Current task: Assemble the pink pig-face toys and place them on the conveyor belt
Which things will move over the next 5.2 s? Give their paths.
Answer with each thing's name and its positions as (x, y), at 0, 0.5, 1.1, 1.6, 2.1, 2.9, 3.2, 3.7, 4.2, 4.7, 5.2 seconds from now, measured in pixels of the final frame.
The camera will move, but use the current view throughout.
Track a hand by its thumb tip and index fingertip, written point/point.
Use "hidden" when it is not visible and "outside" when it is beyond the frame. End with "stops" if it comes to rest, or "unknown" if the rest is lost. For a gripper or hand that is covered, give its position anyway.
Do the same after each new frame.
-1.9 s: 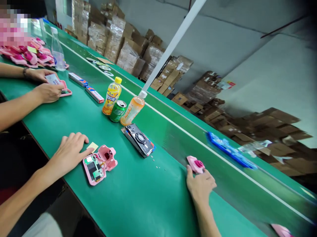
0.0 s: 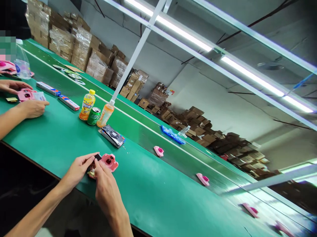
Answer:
pink pig-face toy: (105, 165) (105, 166) (104, 164) (102, 164) (102, 166) (104, 164) (103, 166) (105, 171) (100, 159) (111, 158) (114, 157)
left hand: (97, 157)/(100, 155) (99, 164)/(98, 161) (100, 173)/(98, 165) (98, 166)/(102, 158) (99, 163)/(101, 168) (96, 178)/(101, 172) (96, 177)/(101, 173) (95, 180)/(102, 173) (90, 150)/(94, 147) (101, 141)/(111, 144) (102, 144)/(110, 142)

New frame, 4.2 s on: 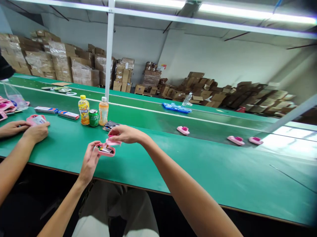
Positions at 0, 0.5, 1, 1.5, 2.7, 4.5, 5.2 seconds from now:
pink pig-face toy: (107, 147) (114, 142) (117, 140) (118, 142) (150, 123) (163, 129) (163, 129)
pink pig-face toy: hidden hidden hidden hidden hidden (91, 140) (124, 168)
left hand: (98, 145)/(101, 142) (102, 133)/(112, 133) (104, 135)/(112, 132) (113, 136)/(110, 133) (106, 158)/(104, 150) (93, 132)/(93, 135) (115, 156)/(111, 158)
right hand: (110, 139)/(109, 140) (109, 134)/(104, 130) (116, 141)/(116, 139) (124, 141)/(120, 141) (153, 126)/(158, 127) unknown

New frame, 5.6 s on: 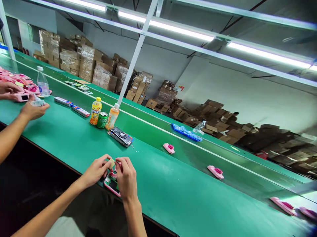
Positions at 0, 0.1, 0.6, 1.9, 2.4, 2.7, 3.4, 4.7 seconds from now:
pink pig-face toy: (112, 182) (112, 182) (112, 182) (117, 173) (118, 175) (118, 176) (119, 175) (117, 179)
left hand: (114, 161)/(113, 165) (113, 161)/(113, 164) (112, 166)/(115, 163) (116, 177)/(118, 174) (116, 182)/(116, 179) (113, 176)/(118, 167) (113, 175)/(115, 180) (111, 192)/(113, 185)
right hand: (117, 163)/(113, 163) (114, 161)/(110, 163) (114, 164)/(110, 165) outside/(167, 217) (119, 188)/(111, 185) (125, 182)/(116, 176) (119, 187)/(113, 182) (105, 167)/(117, 168)

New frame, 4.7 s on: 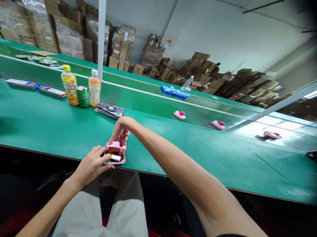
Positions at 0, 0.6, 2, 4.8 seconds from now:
pink pig-face toy: (116, 152) (111, 143) (112, 129) (157, 107)
left hand: (112, 165)/(113, 159) (103, 143)/(106, 133) (116, 130)/(120, 125) (89, 132)/(91, 137)
right hand: (99, 146)/(113, 143) (109, 140)/(123, 136) (116, 135)/(117, 132) (153, 105)/(157, 106)

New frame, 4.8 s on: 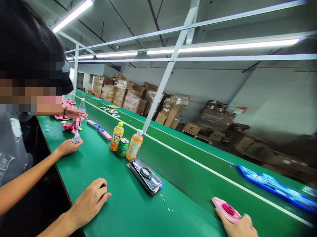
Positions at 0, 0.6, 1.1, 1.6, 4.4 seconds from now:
pink pig-face toy: (226, 210) (156, 222) outside outside (247, 226)
left hand: (109, 191)/(107, 198) (143, 224)/(144, 197) (153, 225)/(154, 210) outside/(153, 212) outside
right hand: (215, 200)/(224, 205) (158, 232)/(156, 208) (155, 223)/(149, 213) (155, 219)/(149, 220) outside/(200, 227)

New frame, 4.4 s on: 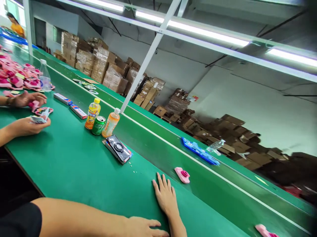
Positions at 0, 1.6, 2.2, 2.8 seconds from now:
left hand: outside (136, 177)/(132, 175) (135, 183)/(129, 176) (136, 185)/(128, 180)
right hand: (154, 184)/(154, 176) (151, 177)/(150, 171) (153, 175)/(151, 170) (155, 178)/(154, 172)

